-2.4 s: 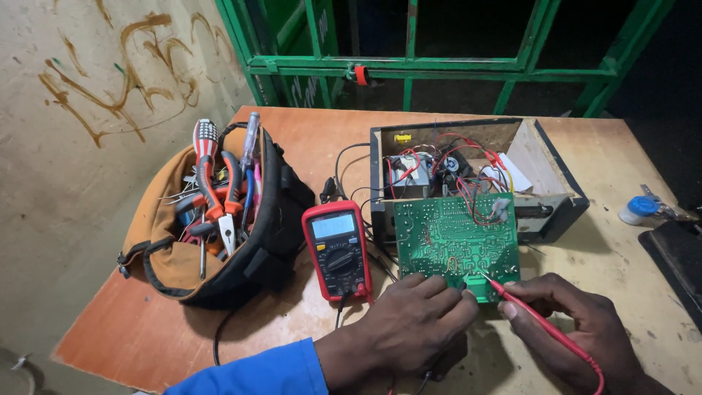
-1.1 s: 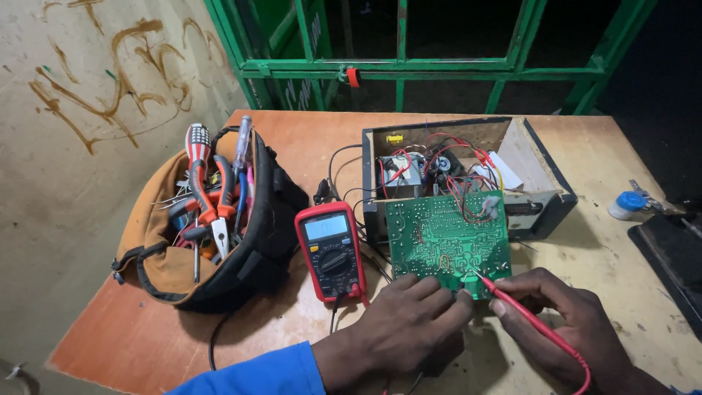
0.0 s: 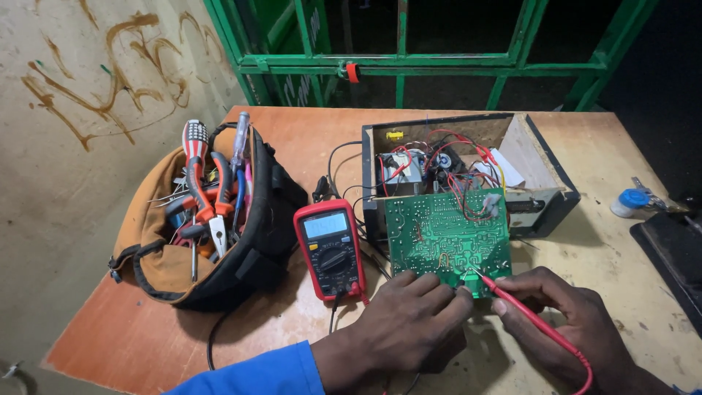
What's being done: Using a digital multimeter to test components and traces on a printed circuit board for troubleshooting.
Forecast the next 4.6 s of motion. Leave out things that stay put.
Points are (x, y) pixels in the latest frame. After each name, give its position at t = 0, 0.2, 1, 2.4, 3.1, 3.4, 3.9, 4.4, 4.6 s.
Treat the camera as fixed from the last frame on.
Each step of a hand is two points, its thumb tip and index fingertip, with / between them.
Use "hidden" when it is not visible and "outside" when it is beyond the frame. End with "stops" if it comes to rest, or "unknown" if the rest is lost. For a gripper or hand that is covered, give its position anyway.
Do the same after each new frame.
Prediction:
red multimeter probe: (530, 316) (540, 313) (546, 313) (541, 315) (543, 317) (546, 317) (569, 306) (568, 310) (565, 312)
black multimeter probe: (461, 284) (462, 285) (468, 283) (466, 280) (468, 281) (467, 282) (486, 284) stops
left hand: (458, 321)/(461, 298) (458, 313)/(464, 298) (470, 318)/(456, 310) (468, 316)/(457, 307) (466, 314)/(455, 308) (460, 312)/(454, 307) (488, 304)/(468, 309) (490, 309)/(468, 313) (492, 311)/(467, 315)
right hand: (500, 308)/(496, 290) (508, 304)/(509, 287) (516, 301)/(513, 291) (509, 307)/(509, 294) (511, 305)/(509, 294) (515, 304)/(510, 290) (535, 293)/(536, 284) (534, 295)/(534, 288) (532, 295)/(530, 289)

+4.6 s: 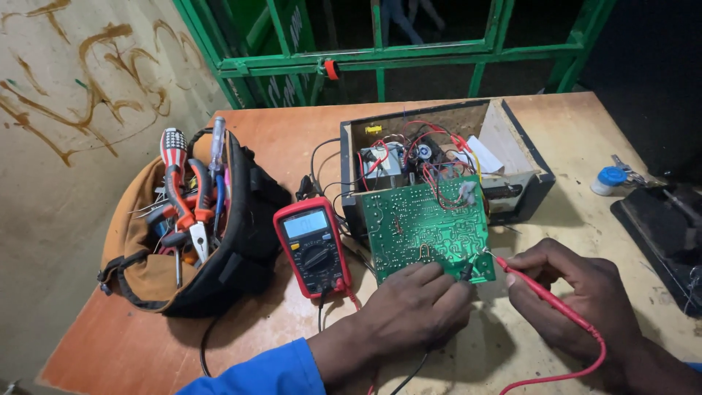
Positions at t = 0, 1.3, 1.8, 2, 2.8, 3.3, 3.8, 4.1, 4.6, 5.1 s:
left hand: (472, 300)/(449, 305) (477, 294)/(458, 300) (479, 296)/(459, 299) (471, 290)/(459, 299) (472, 288)/(459, 299) (472, 288)/(459, 299) (475, 288)/(457, 300) (472, 285)/(460, 297) (471, 292)/(461, 296) (470, 295)/(464, 293)

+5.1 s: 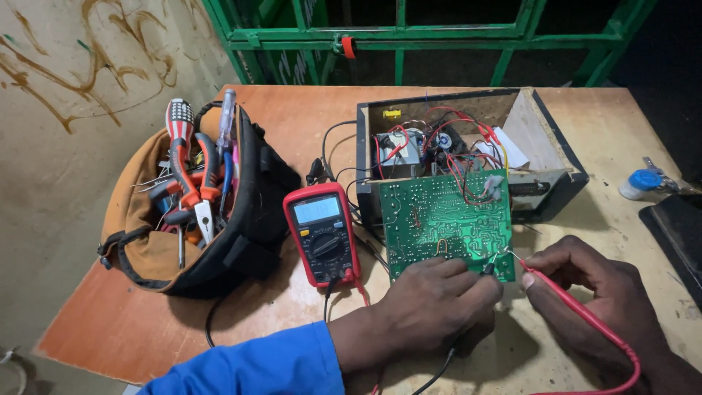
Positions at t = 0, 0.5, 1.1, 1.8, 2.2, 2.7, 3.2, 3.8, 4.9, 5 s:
left hand: (489, 298)/(482, 296) (492, 298)/(480, 298) (491, 294)/(480, 297) (481, 309)/(471, 306) (492, 305)/(478, 300) stops

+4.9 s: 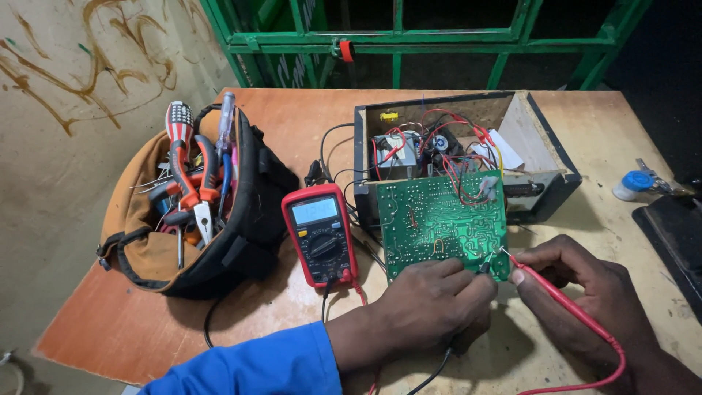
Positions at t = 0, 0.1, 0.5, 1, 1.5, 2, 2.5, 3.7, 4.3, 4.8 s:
left hand: (485, 289)/(471, 295) (485, 291)/(472, 296) (485, 293)/(469, 299) (473, 310)/(469, 297) (477, 304)/(466, 300) (476, 295)/(466, 302) (473, 293)/(467, 299) (466, 294)/(466, 302) (470, 293)/(466, 299) (472, 296)/(466, 299)

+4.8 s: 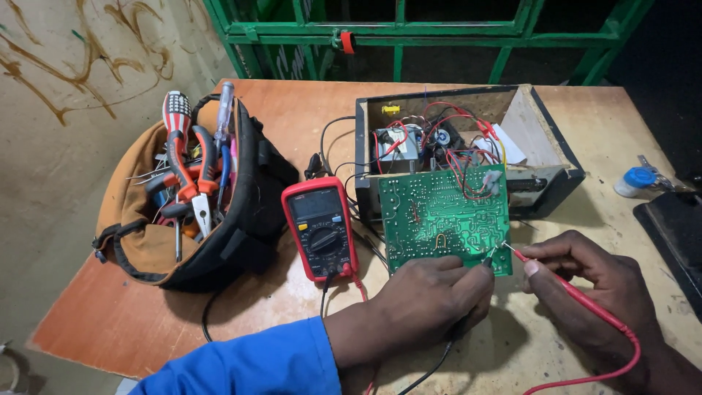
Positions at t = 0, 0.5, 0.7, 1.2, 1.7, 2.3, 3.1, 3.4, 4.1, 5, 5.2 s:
left hand: (474, 291)/(469, 294) (465, 291)/(467, 294) (461, 292)/(468, 298) (466, 293)/(468, 296) (469, 293)/(468, 295) (496, 292)/(479, 296) (487, 306)/(490, 285) (486, 305)/(491, 285) (481, 305)/(486, 284) (484, 303)/(486, 283) (480, 307)/(484, 280)

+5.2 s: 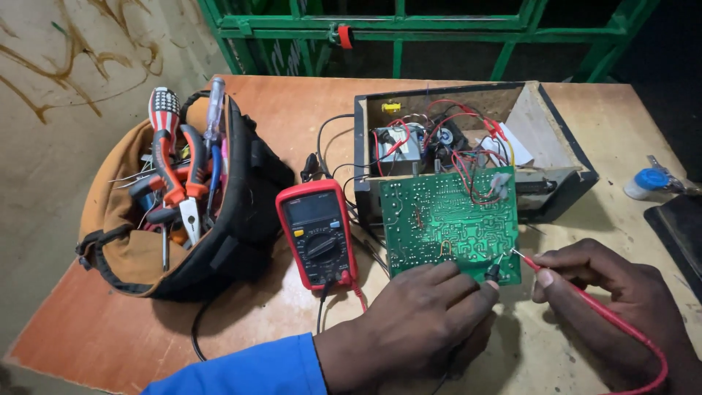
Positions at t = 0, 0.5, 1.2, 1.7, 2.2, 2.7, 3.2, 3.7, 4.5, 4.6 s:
left hand: (487, 322)/(491, 291) (486, 314)/(490, 289) (488, 327)/(492, 293) (487, 336)/(484, 301) (489, 312)/(492, 292) (492, 311)/(492, 298) (491, 313)/(494, 289) (492, 310)/(493, 292) (482, 305)/(493, 278) (484, 305)/(492, 279)

